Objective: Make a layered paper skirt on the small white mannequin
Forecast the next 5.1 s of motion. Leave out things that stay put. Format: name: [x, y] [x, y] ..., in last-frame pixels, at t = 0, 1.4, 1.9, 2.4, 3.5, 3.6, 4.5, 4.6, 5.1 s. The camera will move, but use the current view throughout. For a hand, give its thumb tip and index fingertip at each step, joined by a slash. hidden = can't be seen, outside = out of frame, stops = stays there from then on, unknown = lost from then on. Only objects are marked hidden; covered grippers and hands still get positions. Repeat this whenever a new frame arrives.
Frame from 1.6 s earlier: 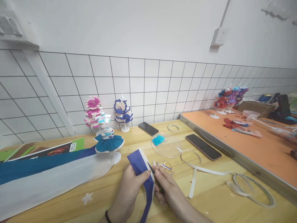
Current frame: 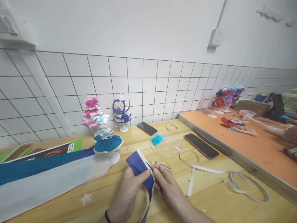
purple paper strip with white edge: [147, 181] [146, 180] [147, 180] [146, 180] [146, 186] [148, 188] [143, 178] [143, 178] [145, 181]
small thread snips: [153, 172] [153, 174] [152, 174] [153, 174] [158, 166] [157, 167] [153, 177] stops
left hand: [153, 170]/[151, 166] [145, 164]/[141, 159] [146, 164]/[143, 161] [146, 164]/[141, 157] [148, 167]/[144, 158] [150, 170]/[146, 162] [140, 161]/[137, 160] [140, 162]/[136, 159] [142, 163]/[138, 157]
right hand: [153, 167]/[152, 173] [154, 168]/[150, 172] [153, 169]/[151, 172] [154, 171]/[150, 170] [154, 168]/[153, 160] [151, 172]/[152, 161] [152, 169]/[150, 180] [152, 170]/[148, 179] [151, 172]/[147, 177]

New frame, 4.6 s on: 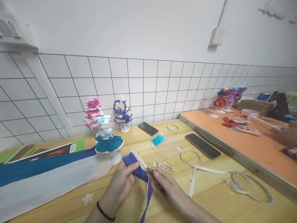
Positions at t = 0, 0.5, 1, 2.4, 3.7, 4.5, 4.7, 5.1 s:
purple paper strip with white edge: [144, 178] [146, 181] [148, 188] [147, 184] [149, 188] stops
small thread snips: [154, 177] [154, 178] [159, 168] [154, 176] [154, 174] stops
left hand: [141, 162]/[137, 159] [143, 163]/[139, 157] [151, 169]/[147, 162] [147, 166]/[144, 159] [153, 170]/[150, 166] [150, 166]/[147, 164] [149, 166]/[143, 158] [148, 165]/[142, 158]
right hand: [153, 170]/[149, 179] [153, 172]/[148, 178] [152, 172]/[152, 164] [154, 168]/[154, 177] [154, 168]/[158, 179] stops

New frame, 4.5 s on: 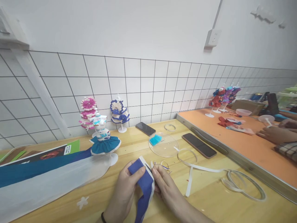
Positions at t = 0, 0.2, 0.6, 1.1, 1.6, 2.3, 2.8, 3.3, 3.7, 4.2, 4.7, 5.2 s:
purple paper strip with white edge: [146, 187] [145, 188] [146, 187] [147, 188] [147, 188] [147, 188] [148, 190] [145, 190] [144, 189] [143, 192] stops
left hand: [147, 167]/[144, 165] [146, 167]/[140, 159] [145, 166]/[139, 158] [145, 166]/[139, 159] [145, 165]/[139, 157] [145, 166]/[140, 155] [147, 167]/[141, 156] [145, 168]/[140, 155] [146, 169]/[140, 154] [142, 170]/[140, 155] [142, 165]/[138, 154] [141, 165]/[134, 150]
right hand: [153, 168]/[155, 179] [152, 170]/[154, 182] [151, 170]/[154, 181] [152, 169]/[154, 179] [152, 170]/[154, 178] [152, 169]/[154, 179] [152, 169]/[154, 179] [153, 170]/[152, 177] [152, 174]/[151, 175] [152, 173]/[149, 171] [152, 174]/[148, 173] [154, 169]/[150, 170]

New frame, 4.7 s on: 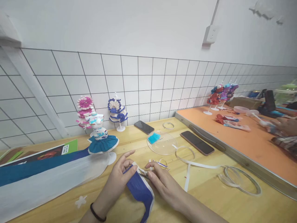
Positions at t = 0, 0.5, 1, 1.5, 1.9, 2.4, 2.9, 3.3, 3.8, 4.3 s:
purple paper strip with white edge: [142, 191] [142, 191] [144, 190] [146, 188] [146, 190] [147, 195] [150, 198] [149, 199] [140, 200] [139, 199]
small thread snips: [146, 174] [148, 174] [149, 175] [151, 167] [157, 164] [158, 162] [157, 166] stops
left hand: [139, 163]/[135, 152] [138, 163]/[132, 149] [137, 164]/[129, 147] [140, 165]/[131, 148] [142, 169]/[135, 150] [147, 177]/[141, 155] [148, 180]/[142, 156] [148, 177]/[143, 158] [145, 184]/[147, 177] [146, 181]/[144, 185]
right hand: [149, 172]/[146, 171] [151, 167]/[148, 168] [153, 165]/[148, 169] [152, 160]/[151, 170] [146, 171]/[148, 159] [151, 164]/[152, 156] [145, 174]/[148, 160] [147, 173]/[148, 160] [147, 172]/[149, 161] [150, 167]/[150, 158]

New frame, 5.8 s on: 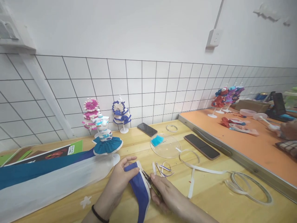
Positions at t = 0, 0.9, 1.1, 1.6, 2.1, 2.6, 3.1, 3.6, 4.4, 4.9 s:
purple paper strip with white edge: [141, 191] [145, 192] [145, 192] [144, 191] [146, 191] [147, 192] [147, 192] [147, 192] [147, 192] [147, 187]
small thread snips: [152, 185] [154, 184] [154, 183] [155, 182] [156, 181] [156, 180] [156, 179] [155, 178] [155, 177] [160, 170]
left hand: [141, 166]/[136, 158] [148, 169]/[142, 160] [147, 168]/[141, 158] [148, 167]/[141, 158] [151, 172]/[145, 162] [151, 172]/[146, 162] [152, 173]/[146, 163] [153, 172]/[147, 163] [153, 173]/[148, 164] [142, 163]/[136, 152]
right hand: [150, 171]/[155, 197] [153, 171]/[154, 191] [152, 172]/[154, 190] [153, 170]/[154, 189] [153, 170]/[153, 186] [154, 171]/[151, 185] [153, 169]/[153, 184] [153, 170]/[152, 184] [154, 170]/[154, 184] [161, 159]/[155, 173]

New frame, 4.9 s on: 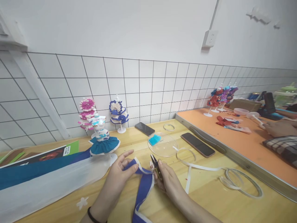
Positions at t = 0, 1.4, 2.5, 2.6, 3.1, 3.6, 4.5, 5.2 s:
purple paper strip with white edge: [144, 186] [114, 205] [124, 212] [124, 211] [120, 213] [115, 216] [148, 157] [169, 169]
small thread snips: [157, 168] [148, 176] hidden hidden outside stops
left hand: [139, 162]/[134, 151] [111, 159]/[105, 130] [125, 173]/[120, 136] [125, 173]/[120, 136] [119, 167]/[115, 134] [94, 154]/[108, 130] [165, 210]/[162, 182] outside/[148, 207]
right hand: [158, 158]/[152, 172] [154, 172]/[152, 167] [134, 164]/[141, 181] [136, 164]/[142, 180] [142, 168]/[141, 154] [109, 164]/[124, 176] [152, 85]/[152, 86] [219, 121]/[214, 120]

